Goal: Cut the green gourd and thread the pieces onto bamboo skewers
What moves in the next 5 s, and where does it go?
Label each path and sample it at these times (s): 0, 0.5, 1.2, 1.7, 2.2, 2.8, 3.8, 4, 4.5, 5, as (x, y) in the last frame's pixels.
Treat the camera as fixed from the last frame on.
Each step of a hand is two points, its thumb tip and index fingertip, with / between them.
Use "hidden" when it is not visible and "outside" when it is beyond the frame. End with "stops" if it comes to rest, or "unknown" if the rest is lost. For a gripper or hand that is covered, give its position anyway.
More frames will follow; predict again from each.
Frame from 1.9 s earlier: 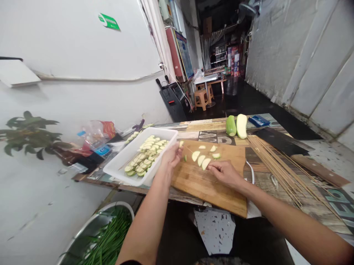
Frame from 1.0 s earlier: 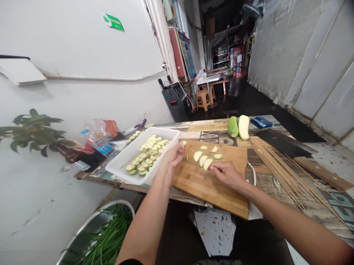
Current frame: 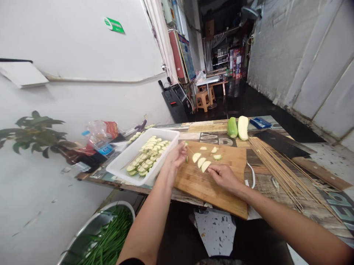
bamboo skewer with gourd slices: (201, 162) (203, 162) (203, 161) (204, 160) (215, 147) (227, 138) (203, 161) stops
half-moon gourd slice: (186, 145) (188, 144) (191, 145) (195, 148) (207, 139) (222, 129) (193, 154) stops
small half-moon gourd slice: (217, 157) (217, 157) (217, 157) (217, 157) (215, 154) (212, 150) (184, 145) stops
left hand: (185, 143)/(184, 142) (187, 142)/(186, 143) (190, 143)/(188, 143) (194, 146)/(194, 147) unknown
right hand: (211, 171)/(214, 179) (211, 171)/(213, 179) (211, 170)/(215, 178) (211, 169)/(217, 177) (222, 156)/(221, 162) (230, 148)/(224, 151) (212, 169)/(216, 177) stops

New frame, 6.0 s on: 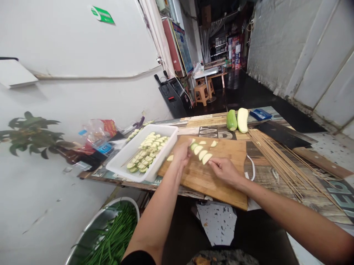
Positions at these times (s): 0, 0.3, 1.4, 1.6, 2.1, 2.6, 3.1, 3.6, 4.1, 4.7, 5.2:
bamboo skewer with gourd slices: (202, 154) (210, 144) (196, 152) (196, 150) (195, 152) (195, 154) (187, 141) hidden hidden hidden hidden
half-moon gourd slice: (194, 146) (203, 135) (187, 144) (187, 143) (184, 145) (184, 147) (181, 138) hidden hidden hidden hidden
small half-moon gourd slice: (192, 142) (200, 130) (182, 142) (183, 140) (180, 142) (179, 144) (177, 135) hidden hidden hidden hidden
left hand: (193, 138)/(193, 143) (194, 141)/(196, 147) (195, 151)/(197, 154) (196, 151)/(200, 151) (198, 153)/(201, 154) (197, 155)/(200, 155) (209, 164)/(213, 170) (207, 165)/(211, 167) (209, 165)/(210, 171) (209, 165)/(210, 170) (226, 128)/(224, 126)
right hand: (210, 163)/(215, 171) (216, 154)/(213, 159) (210, 164)/(206, 163) (209, 164)/(204, 161) (209, 166)/(203, 161) (209, 167)/(204, 164) (195, 150)/(198, 156) unknown

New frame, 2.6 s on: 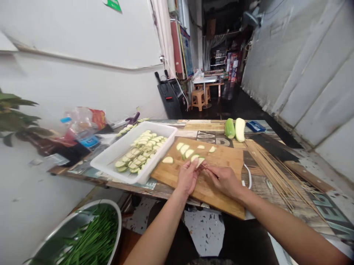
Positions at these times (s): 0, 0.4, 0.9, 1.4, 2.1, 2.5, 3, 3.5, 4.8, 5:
bamboo skewer with gourd slices: (195, 158) (188, 144) hidden hidden hidden hidden hidden hidden hidden hidden
half-moon gourd slice: (184, 149) (183, 139) hidden hidden hidden hidden hidden hidden hidden hidden
small half-moon gourd slice: (180, 146) (179, 136) hidden hidden hidden hidden hidden hidden hidden hidden
long green gourd half: (240, 130) (240, 130) (240, 130) (240, 130) (240, 130) (240, 130) (240, 129) (238, 130) (200, 182) (203, 170)
left hand: (198, 159)/(200, 159) (209, 169)/(213, 175) (207, 170)/(210, 172) (209, 170)/(209, 177) (209, 170)/(209, 175) (227, 135)/(224, 132) (247, 129)/(241, 117) (245, 130)/(244, 115) (201, 164)/(205, 168) (200, 173)/(201, 163)
right hand: (208, 172)/(203, 169) (197, 154)/(199, 160) unknown

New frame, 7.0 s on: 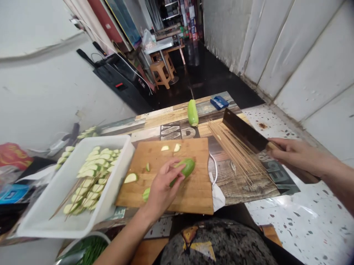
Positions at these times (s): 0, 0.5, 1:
cleaver with wooden handle: (253, 138) (269, 133) (255, 150)
right hand: (268, 153)/(264, 151) (286, 153)/(283, 155) (261, 169)/(272, 183)

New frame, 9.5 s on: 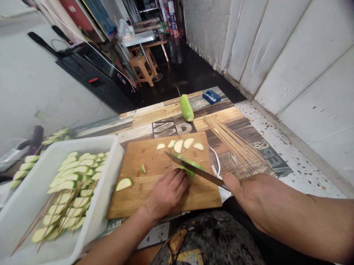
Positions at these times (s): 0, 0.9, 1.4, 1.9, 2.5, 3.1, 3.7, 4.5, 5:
long green gourd half: (183, 177) (182, 178) (181, 177) (182, 179) (180, 179) (179, 180) (178, 183) (176, 187) (177, 185)
cleaver with wooden handle: (199, 172) (197, 174) (199, 178) (198, 180) (197, 183) (194, 184) (191, 191) stops
left hand: (184, 186)/(190, 178) (184, 188)/(188, 182) (182, 188)/(187, 181) (180, 191)/(185, 183) (179, 191)/(185, 185) (177, 194)/(183, 187) (175, 196)/(180, 190) (171, 202)/(176, 195) (171, 202)/(177, 194)
right hand: (249, 200)/(222, 181) (247, 203)/(223, 189) (245, 209)/(221, 190) unknown

